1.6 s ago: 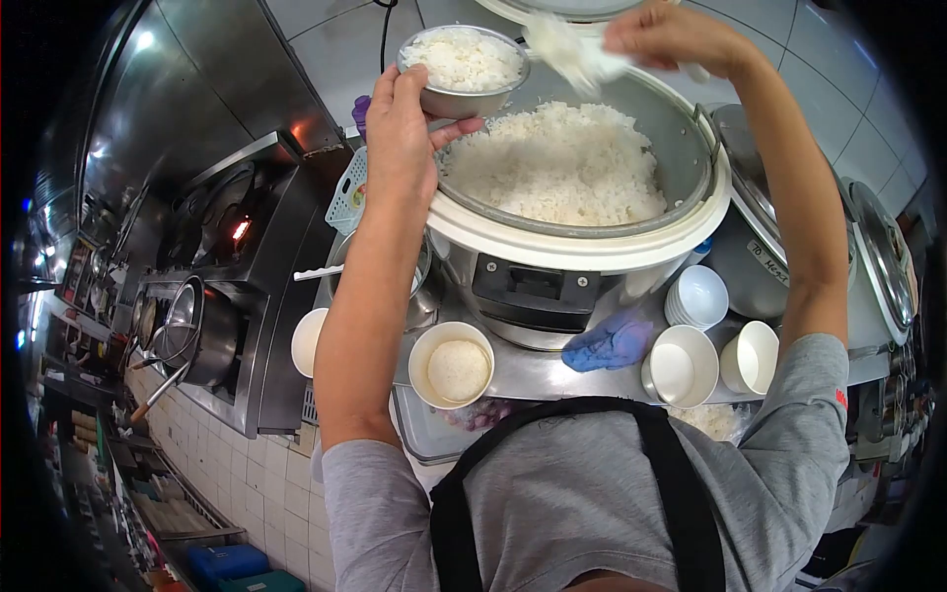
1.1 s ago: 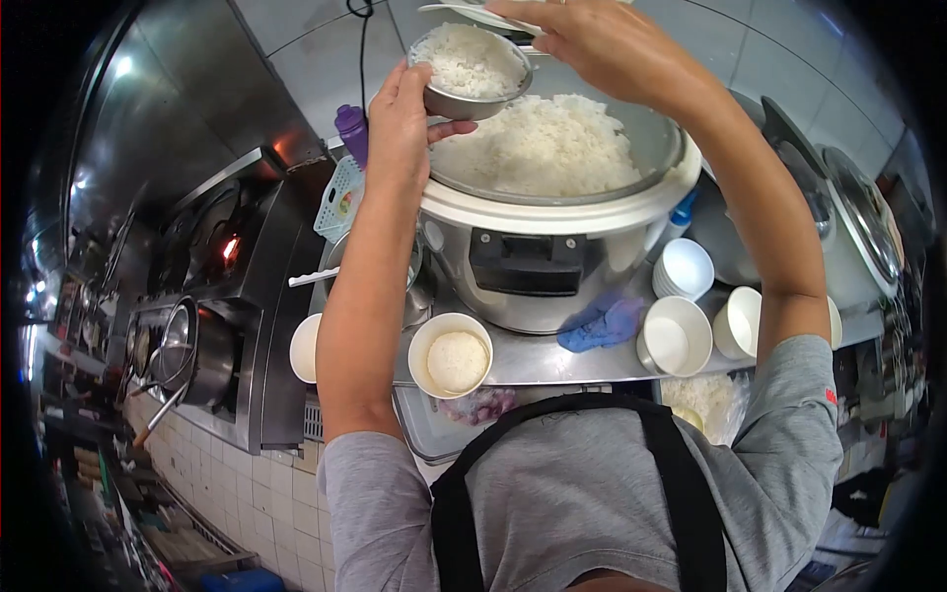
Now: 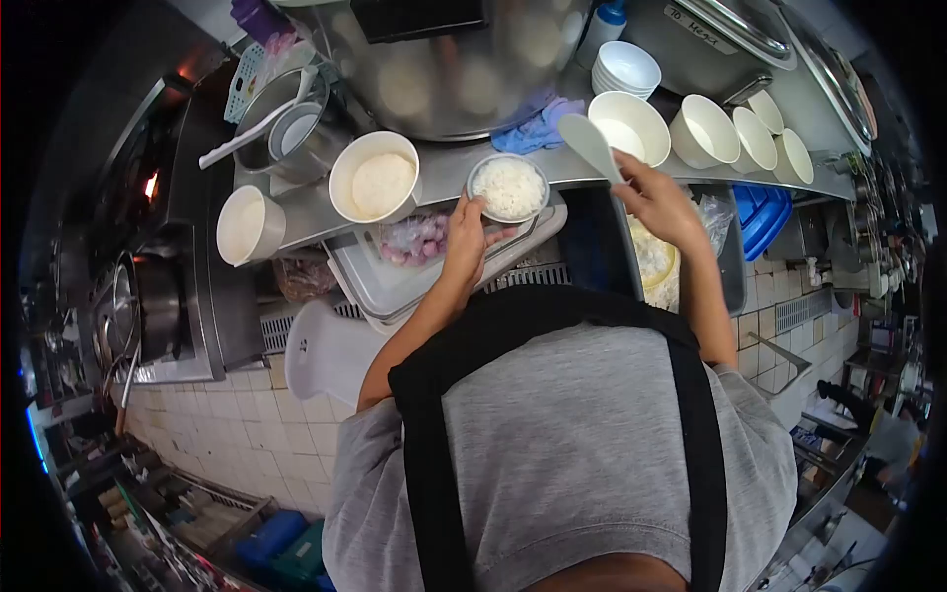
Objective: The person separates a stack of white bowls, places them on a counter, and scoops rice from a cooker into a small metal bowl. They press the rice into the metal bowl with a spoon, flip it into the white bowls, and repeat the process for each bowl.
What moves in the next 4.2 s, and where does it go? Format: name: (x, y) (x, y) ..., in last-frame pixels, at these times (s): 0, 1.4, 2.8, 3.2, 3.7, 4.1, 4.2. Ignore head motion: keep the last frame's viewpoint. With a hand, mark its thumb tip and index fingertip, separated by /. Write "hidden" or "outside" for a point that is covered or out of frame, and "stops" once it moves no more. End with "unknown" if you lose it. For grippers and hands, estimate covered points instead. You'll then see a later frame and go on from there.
small metal rice mold bowl: (507, 189) (508, 171) (506, 166) (501, 171) (635, 115) (668, 115) (666, 98)
white plastic rice paddle: (593, 149) (505, 170) (512, 158) (523, 176) (729, 181) (743, 195) (731, 186)
left hand: (480, 195)/(491, 187) (493, 196)/(470, 177) (484, 188)/(467, 168) (492, 196)/(477, 173) (626, 118)/(605, 80) (663, 138)/(665, 82) (669, 125)/(653, 62)
right hand: (616, 187)/(609, 148) (522, 182)/(510, 165) (526, 171)/(520, 155) (537, 194)/(531, 168) (733, 203)/(730, 178) (733, 214)/(736, 196) (721, 204)/(722, 191)

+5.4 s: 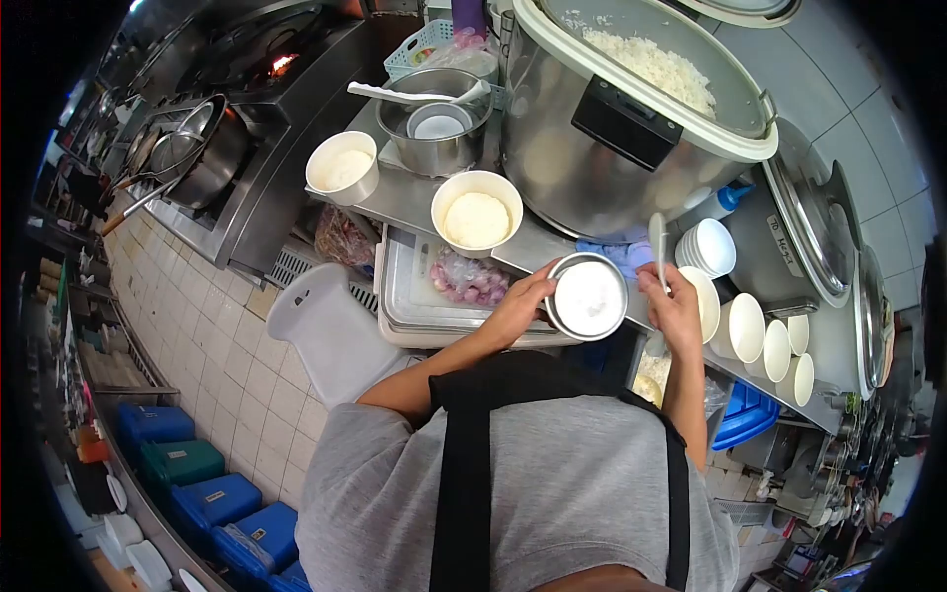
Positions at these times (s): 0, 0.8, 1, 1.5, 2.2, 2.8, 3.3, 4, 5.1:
small metal rice mold bowl: (586, 296) (443, 114) (441, 116) (450, 114) (443, 110) (441, 119) (439, 102) (445, 91) outside
white plastic rice paddle: (658, 252) (657, 309) (652, 310) (644, 311) (639, 288) (653, 317) (775, 306) (738, 53) (641, 65)
round metal mold base disc: (589, 297) (438, 117) (435, 119) (446, 119) (440, 114) (433, 123) (441, 106) hidden outside
left hand: (553, 283)/(561, 263) (430, 104)/(442, 82) (421, 107)/(434, 90) (441, 104)/(437, 93) (453, 74)/(447, 50) (442, 98)/(435, 91) (434, 89)/(432, 94) (421, 101)/(449, 69) outside
right hand: (646, 280)/(645, 277) (634, 319)/(637, 318) (628, 322)/(630, 321) (623, 325)/(628, 322) (619, 306)/(624, 302) (633, 341)/(649, 307) (747, 333)/(751, 287) (771, 79)/(767, 61) (645, 78)/(652, 75)

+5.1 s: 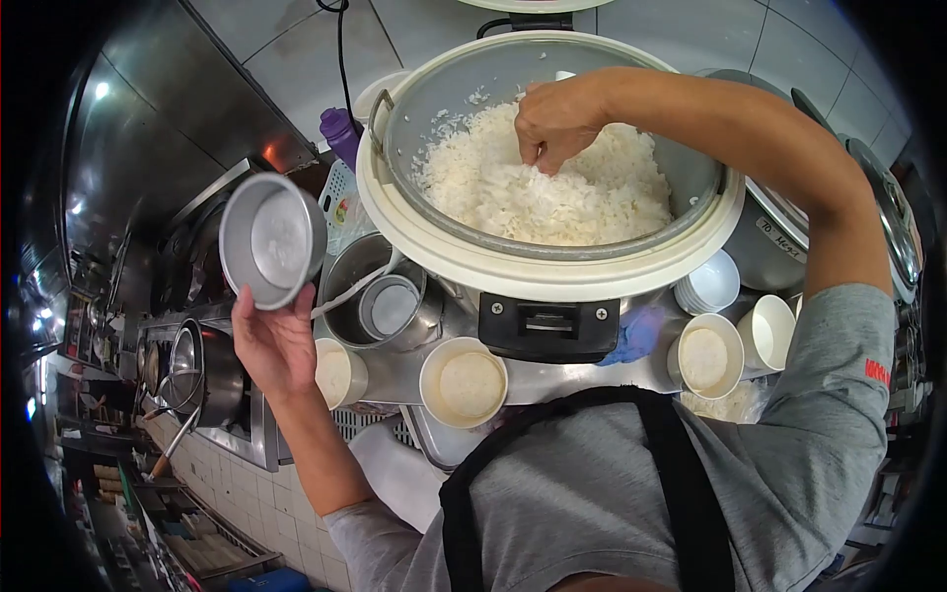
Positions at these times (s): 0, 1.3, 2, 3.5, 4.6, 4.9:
small metal rice mold bowl: (272, 241) (439, 68) (433, 68) (488, 94) (444, 46) (390, 225)
white plastic rice paddle: (540, 154) (519, 129) (578, 146) (496, 27) outside (772, 406)
left hand: (240, 292)/(254, 257) (378, 67)/(404, 66) (376, 66)/(398, 67) (418, 65)/(447, 78) (382, 68)/(395, 30) (251, 294)/(303, 161)
right hand: (552, 171)/(559, 158) (535, 112)/(527, 114) (597, 154)/(597, 157) (621, 53)/(532, 24) (635, 104)/(610, 25) (836, 356)/(876, 183)

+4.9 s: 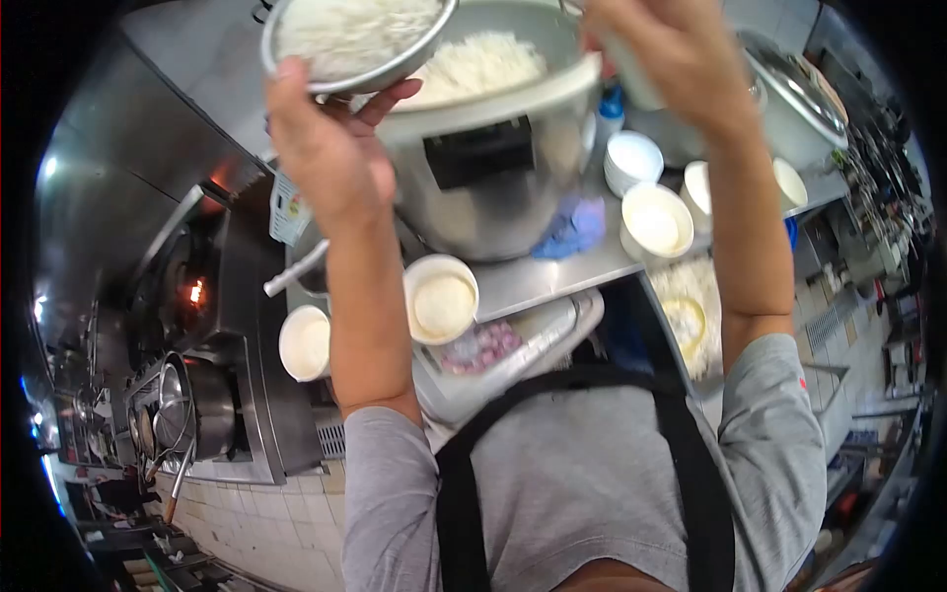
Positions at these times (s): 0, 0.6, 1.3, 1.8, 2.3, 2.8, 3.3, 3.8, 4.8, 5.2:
small metal rice mold bowl: (360, 36) (562, 272) (568, 271) (569, 270) (570, 270) (568, 268) (565, 267) (570, 282) (712, 203) (703, 158)
white plastic rice paddle: (621, 59) (610, 236) (581, 256) (574, 266) (578, 253) (578, 275) (569, 263) (617, 265) (747, 201) (709, 187)
left hand: (285, 61)/(311, 25) (560, 297)/(540, 283) (561, 295)/(533, 283) unknown
right hand: outside (641, 263)/(625, 239) (613, 270)/(592, 256) (605, 273)/(587, 263) (603, 261)/(589, 251) (605, 289)/(590, 279) (590, 275)/(576, 263) (639, 282)/(625, 258) (740, 227)/(731, 219) (725, 211)/(723, 206)

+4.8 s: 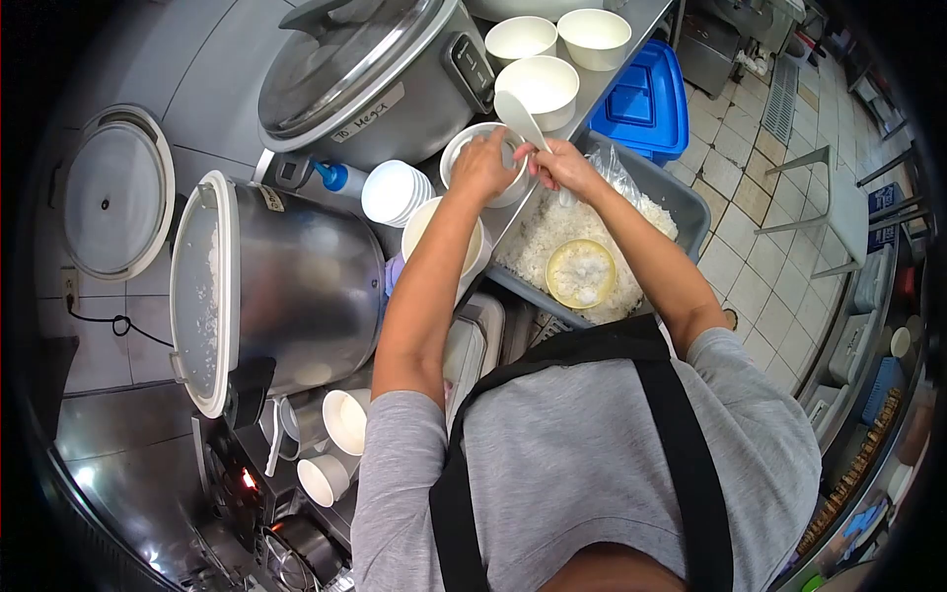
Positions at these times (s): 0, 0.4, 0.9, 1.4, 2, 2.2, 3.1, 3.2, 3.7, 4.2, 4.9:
small metal rice mold bowl: (490, 160) (373, 198) (374, 324) (398, 293) (161, 408) (149, 366) (154, 357) (155, 353) (166, 337) (163, 343) (152, 364)
white plastic rice paddle: (522, 121) (466, 154) (453, 189) (338, 184) (165, 274) (191, 258) (231, 260) (223, 270) (149, 271) (148, 274) (202, 299)
round metal mold base disc: hidden (482, 176) (478, 169) (394, 239) (165, 407) (151, 368) (157, 360) (158, 357) (169, 340) hidden hidden
left hand: (514, 170)/(503, 124) (386, 218)/(333, 193) (363, 349)/(347, 333) (386, 321)/(386, 300) (164, 450)/(165, 420) (144, 398)/(150, 378) (149, 378)/(151, 357) (150, 374)/(152, 356) (156, 351)/(165, 343) (150, 363)/(158, 346) (145, 382)/(148, 367)
right hand: (535, 160)/(520, 159) (501, 162)/(501, 154) (491, 187)/(490, 170) (386, 211)/(396, 202) (175, 251)/(174, 237) (182, 234)/(183, 224) (235, 255)/(239, 248) (228, 266)/(232, 260) (147, 260)/(151, 246) (139, 261)/(137, 251) (199, 297)/(207, 286)

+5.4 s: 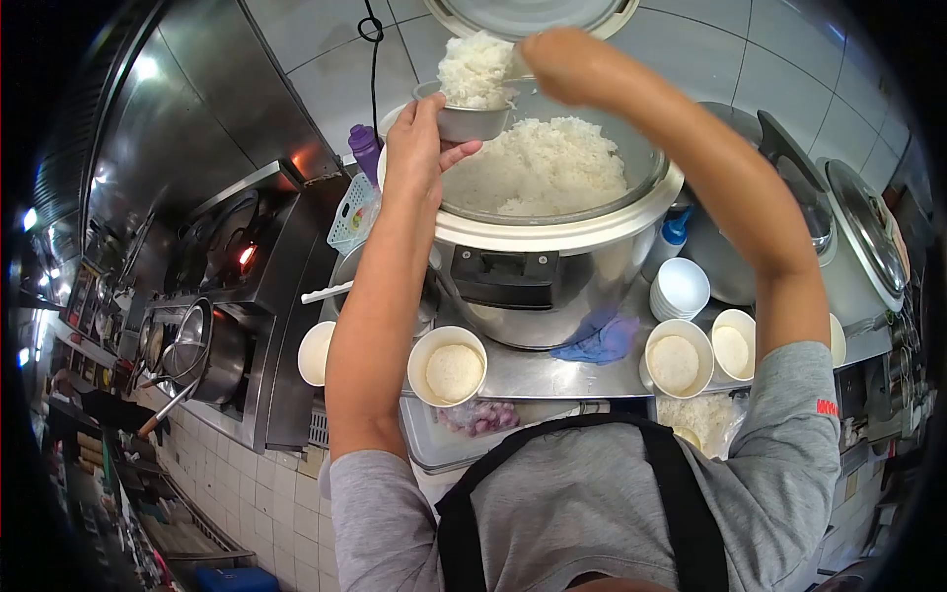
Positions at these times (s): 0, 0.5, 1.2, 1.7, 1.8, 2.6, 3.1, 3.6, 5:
small metal rice mold bowl: (466, 112) (487, 121) (485, 114) (486, 105) (471, 93) (466, 331) (558, 392) stops
white plastic rice paddle: (513, 62) (497, 57) (490, 92) (515, 71) (537, 35) (581, 281) (585, 378) (569, 390) (561, 387)
left hand: (440, 94)/(449, 102) (462, 100)/(472, 103) (440, 97)/(458, 103) (443, 94)/(461, 92) (432, 91)/(445, 84) (357, 329)/(407, 282) (541, 409)/(534, 382) stops
right hand: (544, 71)/(535, 63) (561, 64)/(513, 50) (563, 104)/(510, 92) (567, 99)/(528, 64) (576, 82)/(555, 47) (702, 221)/(686, 190) (606, 398)/(601, 378) (583, 400)/(576, 387) (573, 406)/(566, 389)

